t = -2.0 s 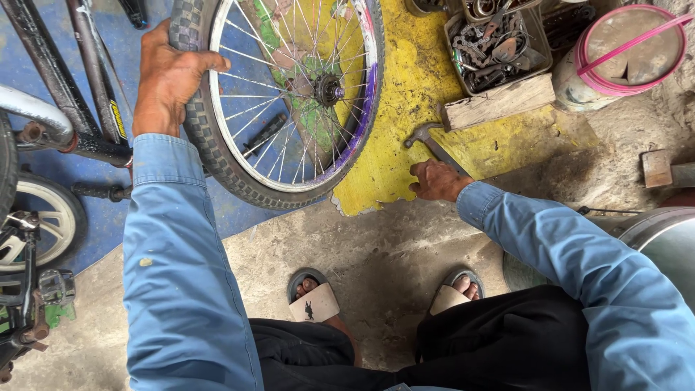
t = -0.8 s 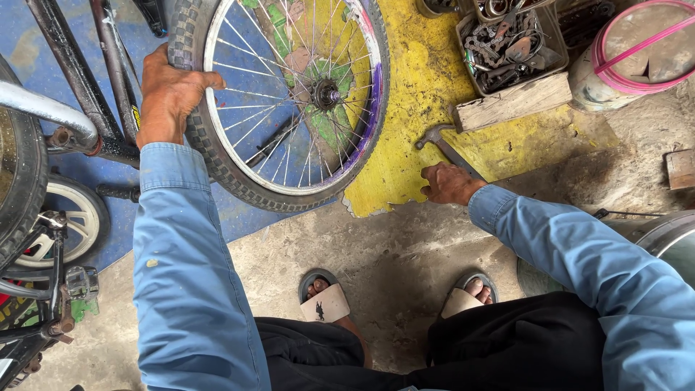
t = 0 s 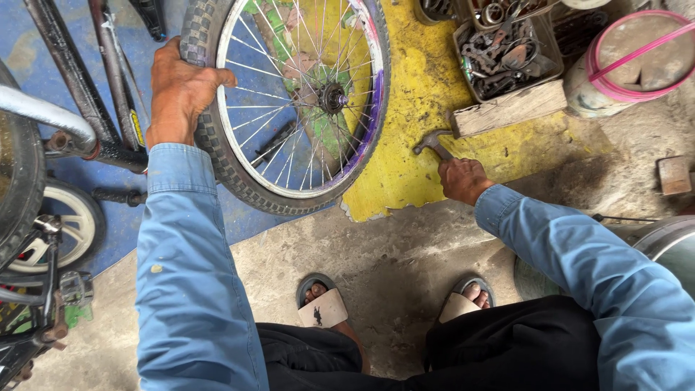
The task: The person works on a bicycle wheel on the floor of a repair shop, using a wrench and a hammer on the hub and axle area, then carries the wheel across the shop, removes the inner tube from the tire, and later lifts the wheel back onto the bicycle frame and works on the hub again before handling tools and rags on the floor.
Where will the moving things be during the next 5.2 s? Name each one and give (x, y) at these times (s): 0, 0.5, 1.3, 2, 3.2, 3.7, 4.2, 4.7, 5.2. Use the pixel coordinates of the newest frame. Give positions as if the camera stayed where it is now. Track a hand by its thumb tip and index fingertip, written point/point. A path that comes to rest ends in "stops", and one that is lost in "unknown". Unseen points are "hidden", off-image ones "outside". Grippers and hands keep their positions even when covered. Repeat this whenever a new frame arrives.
bicycle wheel with purple rim: (295, 89) (321, 84) (343, 85) (374, 93) (355, 75) (352, 60) (356, 57) (358, 45) (357, 16)
claw hammer: (447, 159) (447, 159) (447, 159) (450, 162) (494, 63) outside hidden hidden hidden
left hand: (242, 75)/(209, 39) (281, 56)/(244, 26) (321, 56)/(280, 21) (380, 67)/(339, 24) (351, 62)/(308, 26) (356, 59)/(317, 30) (356, 63)/(318, 35) (356, 65)/(318, 38) (367, 69)/(332, 53)
right hand: (439, 178)/(445, 168) (456, 173)/(458, 162) (447, 177)/(461, 159) (443, 178)/(461, 165) (482, 72)/(487, 68) outside unknown

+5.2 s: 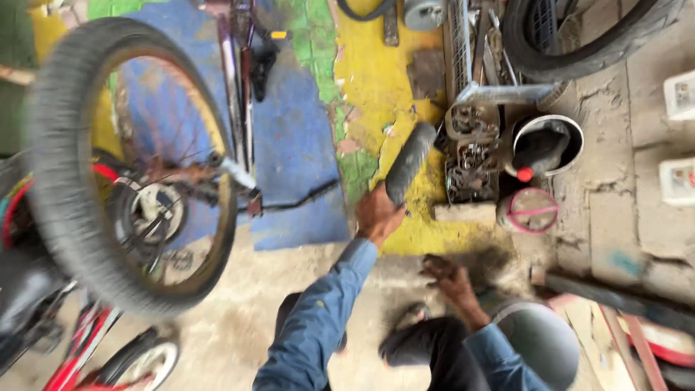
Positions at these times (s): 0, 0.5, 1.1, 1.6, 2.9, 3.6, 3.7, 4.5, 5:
bicycle wheel with purple rim: (404, 179) (357, 187) (316, 30) outside outside outside outside outside outside
left hand: (403, 203)/(388, 189) (372, 198)/(345, 190) (327, 16)/(286, 11) outside outside outside outside outside outside
right hand: (430, 266)/(426, 250) (444, 245)/(445, 230) (525, 146)/(515, 152) (531, 12)/(520, 24) outside outside outside outside outside

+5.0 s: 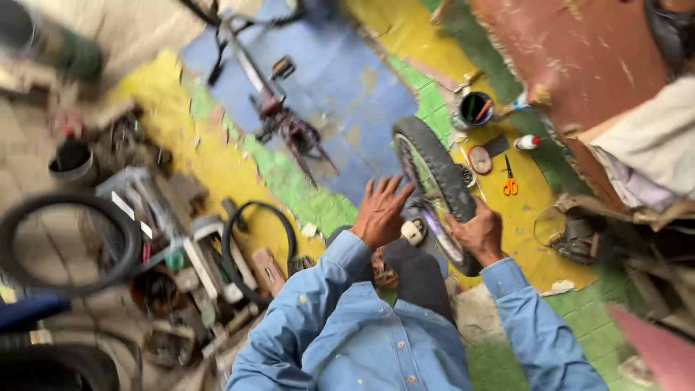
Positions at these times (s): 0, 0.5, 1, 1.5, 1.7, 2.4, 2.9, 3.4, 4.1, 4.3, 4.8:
bicycle wheel with purple rim: (437, 195) (436, 199) (389, 196) (391, 198) (388, 200) (367, 195) (348, 181) (348, 178) (353, 166) (355, 164) (362, 151)
left hand: (396, 220)/(410, 184) (346, 284)/(335, 274) (364, 311)/(350, 308) (376, 311)/(360, 310) (374, 310)/(359, 305) (365, 279)/(353, 274) (336, 206)/(328, 204) (307, 151)/(304, 154) (331, 180)/(327, 177) stops
right hand: (445, 215)/(462, 201) (450, 209)/(463, 188) (405, 204)/(412, 187) (399, 206)/(412, 183) (393, 207)/(404, 185) (370, 206)/(382, 187) (348, 186)/(354, 170) (349, 171)/(347, 155) (348, 151)/(345, 147) (363, 137)/(357, 145) (375, 149)/(368, 145)

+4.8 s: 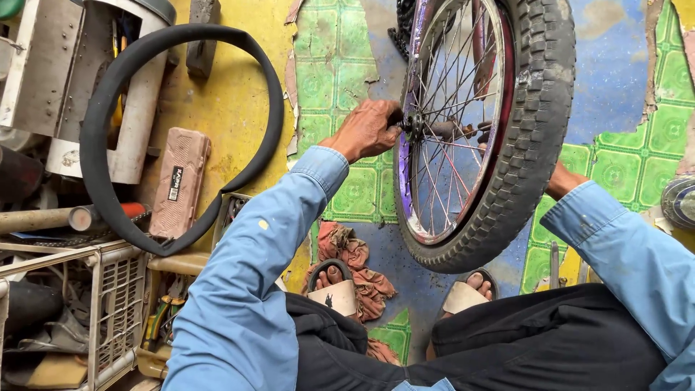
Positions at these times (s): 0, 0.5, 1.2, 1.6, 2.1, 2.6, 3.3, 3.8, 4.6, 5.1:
bicycle wheel with purple rim: (478, 125) (480, 126) (473, 128) (476, 130) (485, 137) (493, 139) (480, 152) (480, 153) (481, 126) (470, 96)
left hand: (397, 128)/(397, 120) (399, 127)/(398, 121) (400, 125)/(392, 123) (403, 127)/(392, 126) (407, 141)/(400, 136) (414, 148)/(407, 139) (424, 137)/(427, 142) (407, 127)/(404, 125) (396, 117)/(383, 127) (394, 98)/(386, 107)
right hand: (496, 140)/(484, 128) (476, 141)/(476, 128) (469, 145)/(468, 138) (471, 144)/(469, 139) (520, 118)/(502, 116) (634, 92)/(584, 103) (576, 139)/(535, 131) (567, 146)/(526, 129) (582, 85)/(534, 101) outside/(535, 8)

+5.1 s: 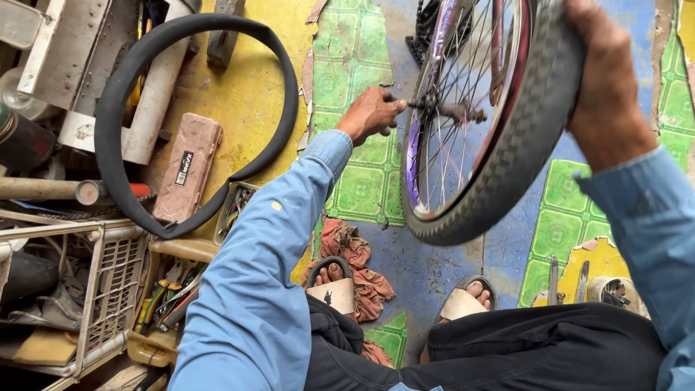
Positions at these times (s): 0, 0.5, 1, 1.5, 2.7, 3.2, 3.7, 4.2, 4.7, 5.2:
bicycle wheel with purple rim: (483, 103) (487, 94) (484, 92) (479, 94) (460, 105) (419, 100) (438, 106) (466, 105) (469, 105) (463, 110)
left hand: (406, 103)/(397, 112) (411, 98)/(400, 100) (406, 106)/(395, 99) (398, 101)/(403, 71) (395, 100)/(399, 88) (379, 99)/(375, 91) (383, 99)/(381, 82) (395, 97)/(397, 87) (377, 77)/(375, 75) (383, 83)/(376, 77)
right hand: (577, 9)/(552, 23) (610, 6)/(573, 7) (605, 28)/(565, 60) (544, 67)/(522, 65) (558, 60)/(528, 67) (451, 107)/(446, 95) (465, 102)/(448, 104) (468, 110)/(455, 112) (473, 111)/(461, 112) (488, 109)/(477, 109)

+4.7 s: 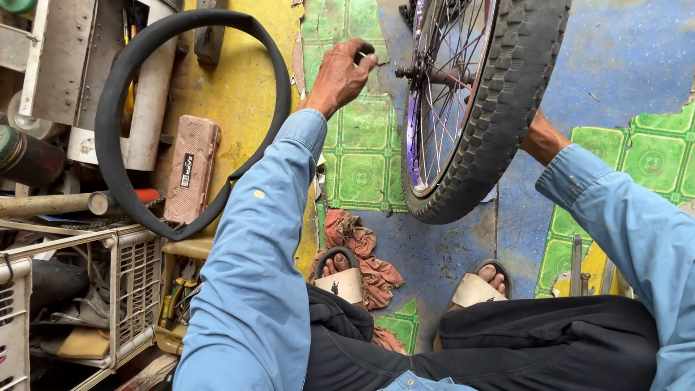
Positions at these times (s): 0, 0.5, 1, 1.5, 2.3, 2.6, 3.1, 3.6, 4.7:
bicycle wheel with purple rim: (476, 76) (471, 82) (461, 85) (476, 74) (478, 74) (479, 73) (474, 72) (463, 70) (464, 72)
left hand: (374, 56)/(373, 53) (380, 61)/(374, 56) (377, 66)/(371, 61) (389, 68)/(385, 62) (391, 71)/(385, 62) (394, 71)/(387, 62) (405, 46)/(396, 32) (414, 26)/outside (399, 32)/(378, 22)
right hand: (481, 82)/(468, 84) (499, 78)/(486, 78) (500, 76)/(494, 97) (500, 82)/(494, 87) (492, 81)/(486, 89) (491, 76)/(485, 86) (508, 59)/(505, 84) (500, 52)/(486, 79) (503, 58)/(493, 87)

